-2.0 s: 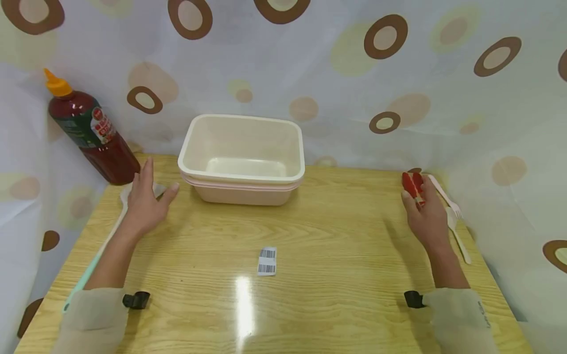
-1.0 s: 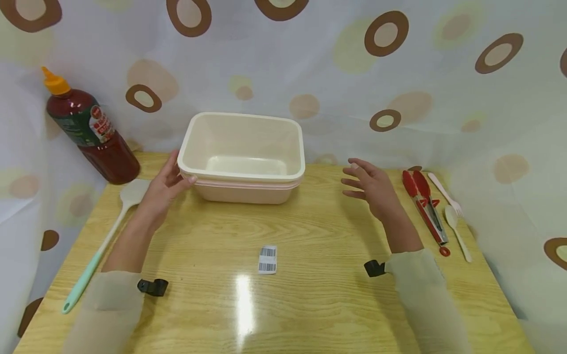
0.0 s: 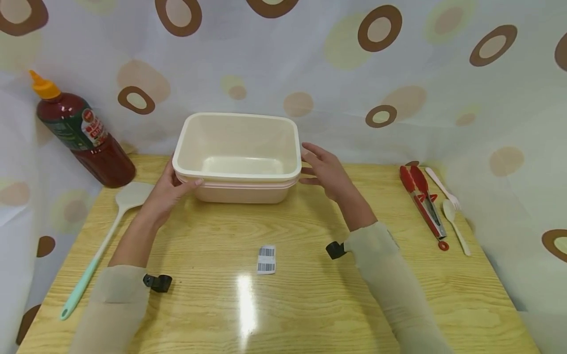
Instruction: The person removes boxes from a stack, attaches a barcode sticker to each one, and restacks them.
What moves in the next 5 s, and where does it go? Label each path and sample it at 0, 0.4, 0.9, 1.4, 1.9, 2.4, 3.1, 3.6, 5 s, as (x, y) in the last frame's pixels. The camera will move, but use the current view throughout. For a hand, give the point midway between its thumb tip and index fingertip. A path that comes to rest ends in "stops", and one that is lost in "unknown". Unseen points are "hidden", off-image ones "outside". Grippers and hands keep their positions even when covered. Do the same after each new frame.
right hand: (308, 148) (303, 149) (302, 148) (303, 141) (300, 135) (298, 136) (300, 139) (301, 136) (302, 122)

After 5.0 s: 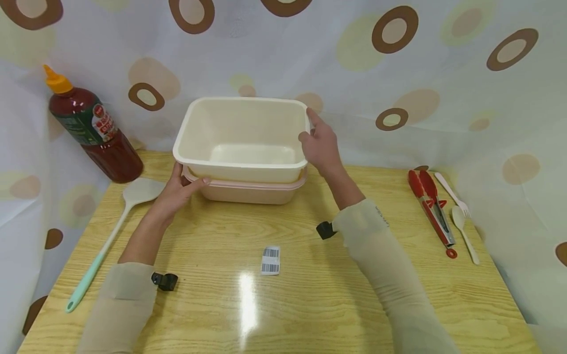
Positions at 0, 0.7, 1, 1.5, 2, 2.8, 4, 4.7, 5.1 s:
cream plastic box: (243, 140) (245, 129) (247, 124) (269, 121) (297, 119) (330, 124) (376, 137) (386, 156) (383, 167)
right hand: (312, 122) (321, 109) (327, 102) (346, 96) (370, 97) (402, 107) (442, 128) (448, 147) (440, 157)

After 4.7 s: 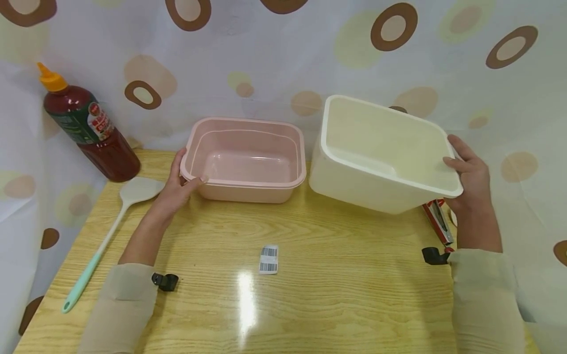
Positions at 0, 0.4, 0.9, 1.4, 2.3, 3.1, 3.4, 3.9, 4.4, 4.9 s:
cream plastic box: (384, 155) (381, 167) (373, 174) (373, 171) (372, 170) (368, 167) (366, 165) stops
right hand: (447, 146) (439, 157) (428, 162) (434, 166) (425, 186) (418, 179) (418, 175) stops

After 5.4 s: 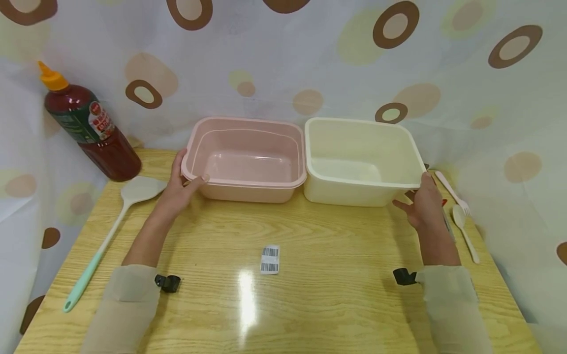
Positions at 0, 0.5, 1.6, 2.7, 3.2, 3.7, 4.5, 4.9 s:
barcode sticker backing sheet: (269, 260) (269, 260) (269, 260) (269, 260) (272, 255) (277, 247) (285, 224) (285, 218)
single barcode sticker: (270, 252) (270, 252) (270, 252) (270, 252) (273, 246) (283, 241) (294, 219) (292, 211)
left hand: (206, 161) (200, 165) (260, 233) unknown
right hand: (416, 168) (427, 169) (349, 219) (287, 246) (283, 245) (290, 240) (295, 221) (296, 213)

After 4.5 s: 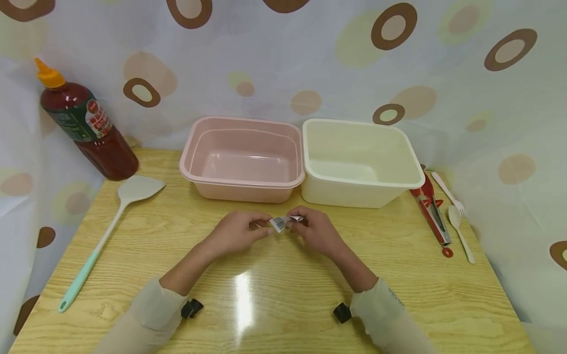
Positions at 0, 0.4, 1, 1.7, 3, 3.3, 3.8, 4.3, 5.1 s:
barcode sticker backing sheet: (283, 223) (283, 218) (285, 223) (284, 217) (281, 213) (281, 214) (279, 216) (276, 214) (273, 217)
single barcode sticker: (292, 218) (290, 211) (289, 213) (287, 207) (284, 204) (284, 205) (284, 207) (292, 207) (294, 209)
left hand: (280, 224) (279, 224) (285, 221) (284, 216) (282, 213) (282, 214) (280, 213) (277, 213) (274, 216)
right hand: (293, 221) (294, 213) (297, 215) (298, 199) (298, 206) (297, 207) (297, 210) (302, 208) (303, 208)

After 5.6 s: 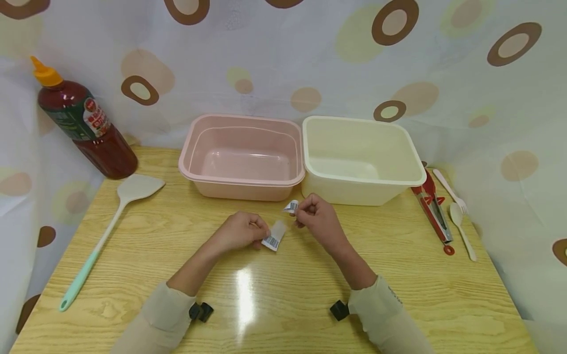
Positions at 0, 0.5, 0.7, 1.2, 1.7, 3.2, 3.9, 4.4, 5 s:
barcode sticker backing sheet: (275, 236) (274, 259) stops
single barcode sticker: (291, 207) (291, 210) (284, 211) (268, 210) (252, 205) (245, 199) (242, 195) stops
left hand: (276, 232) (275, 231) (278, 216) (265, 206) (247, 201) (246, 199) (243, 194) stops
right hand: (303, 210) (299, 205) (295, 206) (281, 206) (265, 203) (259, 196) (260, 194) (260, 197) (256, 195)

